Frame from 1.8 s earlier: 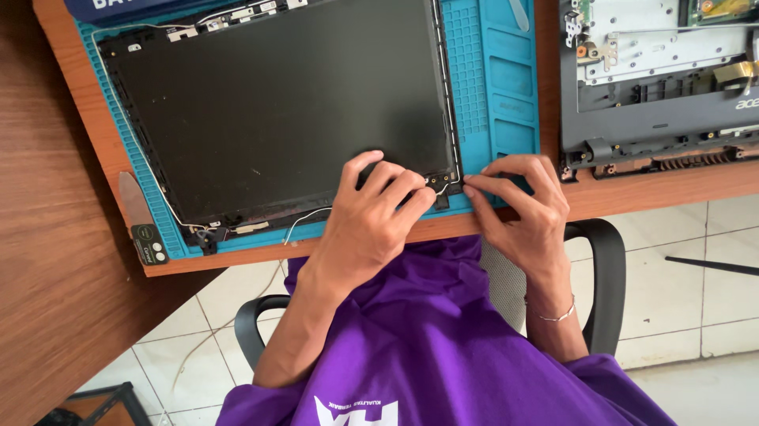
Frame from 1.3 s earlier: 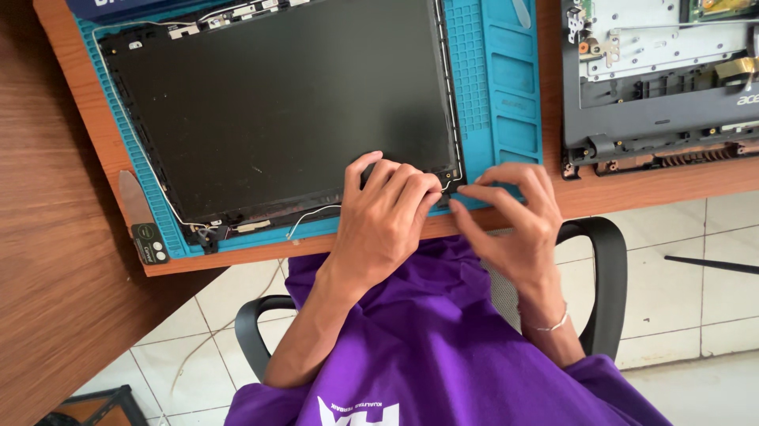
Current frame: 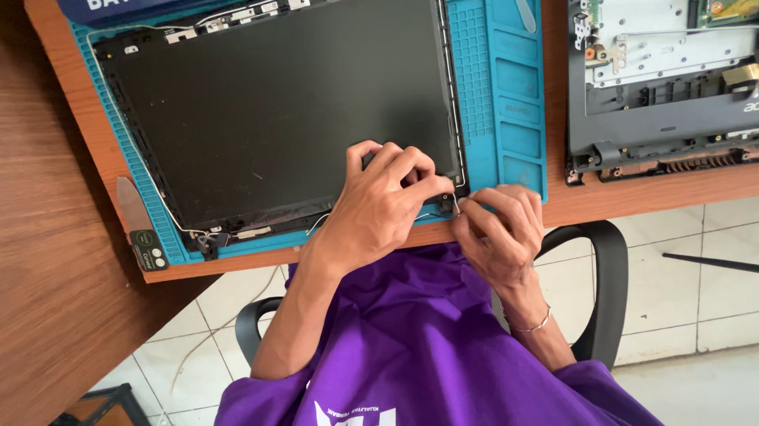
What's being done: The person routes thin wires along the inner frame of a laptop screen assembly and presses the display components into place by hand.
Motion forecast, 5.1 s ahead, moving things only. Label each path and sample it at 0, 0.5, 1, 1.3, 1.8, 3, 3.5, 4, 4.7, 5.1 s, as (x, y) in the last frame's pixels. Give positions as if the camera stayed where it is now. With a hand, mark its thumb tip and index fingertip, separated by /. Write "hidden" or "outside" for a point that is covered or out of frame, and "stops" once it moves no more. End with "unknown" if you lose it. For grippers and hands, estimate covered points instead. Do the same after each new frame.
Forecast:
thin white and black antenna wires: (457, 205) (458, 206) (458, 212) (462, 210) (460, 208) (425, 220) (430, 218) (440, 217) stops
left hand: (425, 192)/(446, 190) (426, 191)/(445, 189) (428, 199)/(453, 196) (423, 209)/(455, 200) (420, 207)/(446, 199) unknown

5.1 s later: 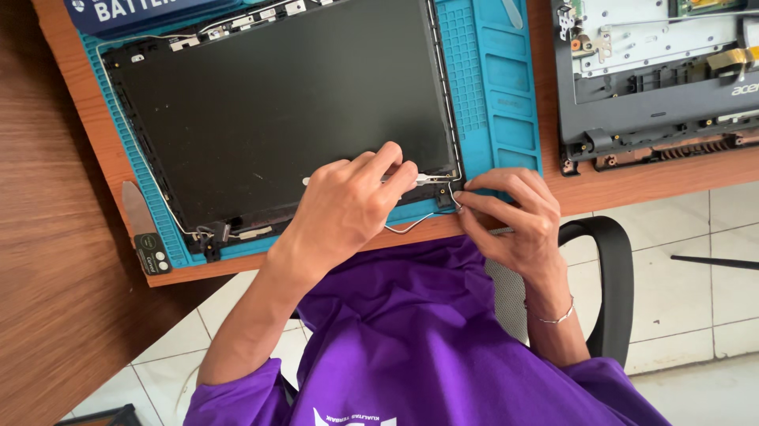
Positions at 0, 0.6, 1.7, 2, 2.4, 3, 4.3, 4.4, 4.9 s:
thin white and black antenna wires: (436, 214) (438, 216) (456, 205) (454, 204) (448, 204) (404, 210) (425, 118) (428, 118) (440, 115)
metal tweezers: (420, 179) (423, 181) (427, 193) (406, 193) (410, 194) (339, 138) hidden hidden (130, 9)
left hand: (409, 180)/(400, 174) (410, 182)/(403, 175) (409, 199)/(416, 192) (406, 196)/(415, 183) (408, 195)/(413, 185) (332, 151)/(319, 147) unknown
right hand: (465, 204)/(461, 194) (466, 203)/(460, 194) (466, 206)/(462, 197) (463, 204)/(461, 196) (451, 206)/(454, 197) (450, 202)/(447, 184) (439, 161)/(448, 151) (442, 160)/(450, 150) (448, 156)/(457, 148)

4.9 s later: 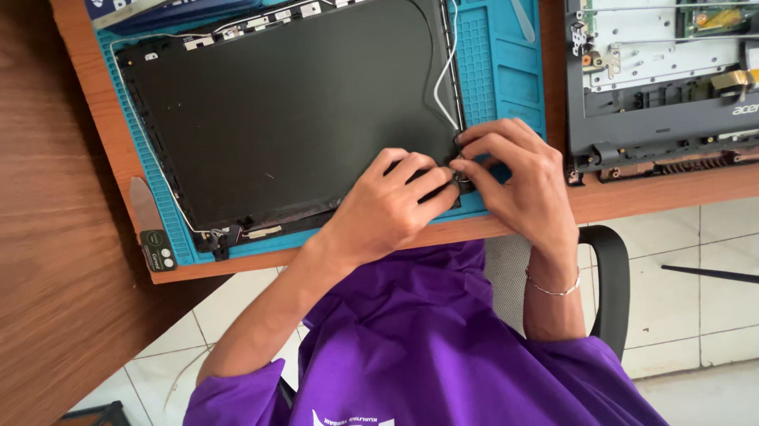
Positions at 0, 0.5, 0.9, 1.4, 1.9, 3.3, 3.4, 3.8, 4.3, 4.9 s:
thin white and black antenna wires: (452, 121) (460, 121) (468, 122) (469, 123) (472, 121) (488, 115) (494, 116) (495, 122) (482, 124) (491, 124)
left hand: (436, 197)/(449, 183) (435, 205)/(450, 191) (436, 205)/(453, 190) (436, 204)/(452, 190) (438, 202)/(452, 189) (429, 189)/(468, 163) (429, 187)/(465, 161) (434, 187)/(458, 161) (463, 175)/(459, 168) (460, 171)/(457, 166)
right hand: (459, 162)/(468, 153) (471, 165)/(484, 161) (469, 161)/(483, 158) (473, 160)/(485, 158) (466, 152)/(478, 152) (475, 144)/(487, 145) (480, 141)/(494, 144) (486, 153)/(498, 154) (492, 147)/(492, 148) (503, 139)/(493, 140)

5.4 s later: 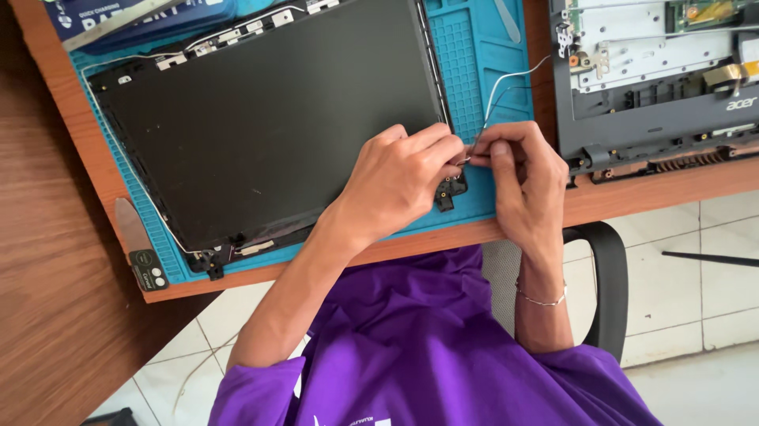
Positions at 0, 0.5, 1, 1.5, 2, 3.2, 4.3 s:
thin white and black antenna wires: (486, 121) (417, 133) (402, 139) (402, 135) (390, 158) (370, 155) (355, 180)
left hand: (455, 168)/(448, 162) (425, 177)/(415, 178) (418, 180)/(408, 178) (419, 175)/(408, 172) (410, 191)/(400, 184) (326, 149)/(330, 142) (153, 172)/(126, 157)
right hand: (499, 138)/(486, 138) (488, 143)/(486, 138) (464, 126)/(465, 107) (469, 140)/(473, 114) (454, 143)/(445, 127) (435, 122)/(434, 110) (436, 94)/(425, 76)

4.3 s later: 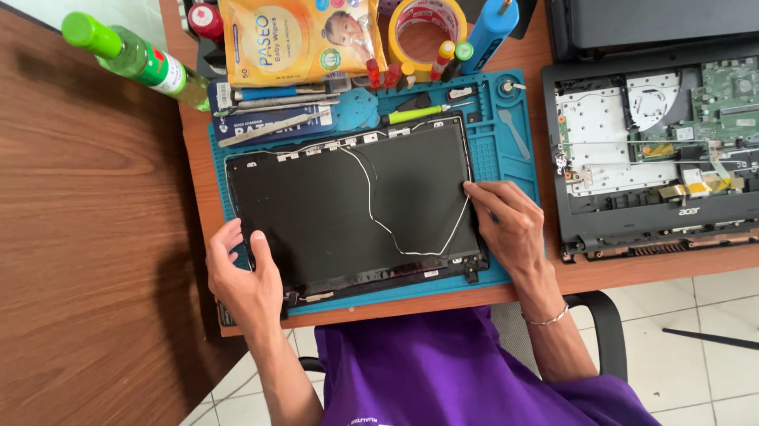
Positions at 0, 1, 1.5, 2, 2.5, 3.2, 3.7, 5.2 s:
thin white and black antenna wires: (409, 252) (410, 253) (416, 251) (447, 235) (451, 244) (441, 246) (484, 148) (466, 118)
left hand: (257, 235)/(239, 222) (244, 223)/(236, 216) (241, 222)/(237, 216) (243, 220)/(239, 214) (243, 220)/(239, 213) (245, 219)/(241, 212) stops
right hand: (474, 194)/(469, 183) (467, 190)/(467, 179) (467, 186)/(466, 175) (467, 177)/(473, 174) (470, 173)/(477, 172) (479, 166)/(482, 145) (472, 144)/(484, 126) (474, 119)/(475, 129)

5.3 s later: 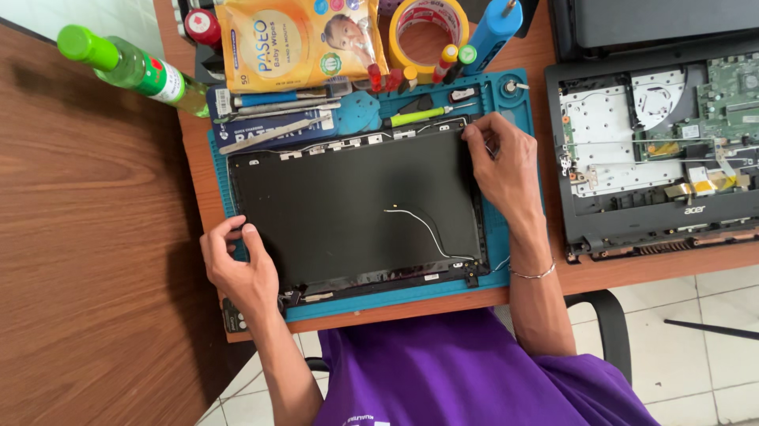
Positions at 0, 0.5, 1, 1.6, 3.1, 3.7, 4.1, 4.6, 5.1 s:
thin white and black antenna wires: (463, 121) (470, 144) (469, 138) (458, 140) (434, 135) (428, 142) (423, 142) (419, 145) (410, 151)
left hand: (247, 228)/(242, 222) (247, 228)/(241, 222) (246, 230)/(238, 223) (299, 216)/(290, 200) stops
right hand: (468, 128)/(471, 136) (461, 143)/(468, 150) (453, 123)/(458, 123) (445, 134)/(449, 135) (441, 134)/(441, 133) (434, 143)/(437, 141) (427, 146)/(431, 144) (423, 150)/(426, 141) (417, 156)/(418, 150)

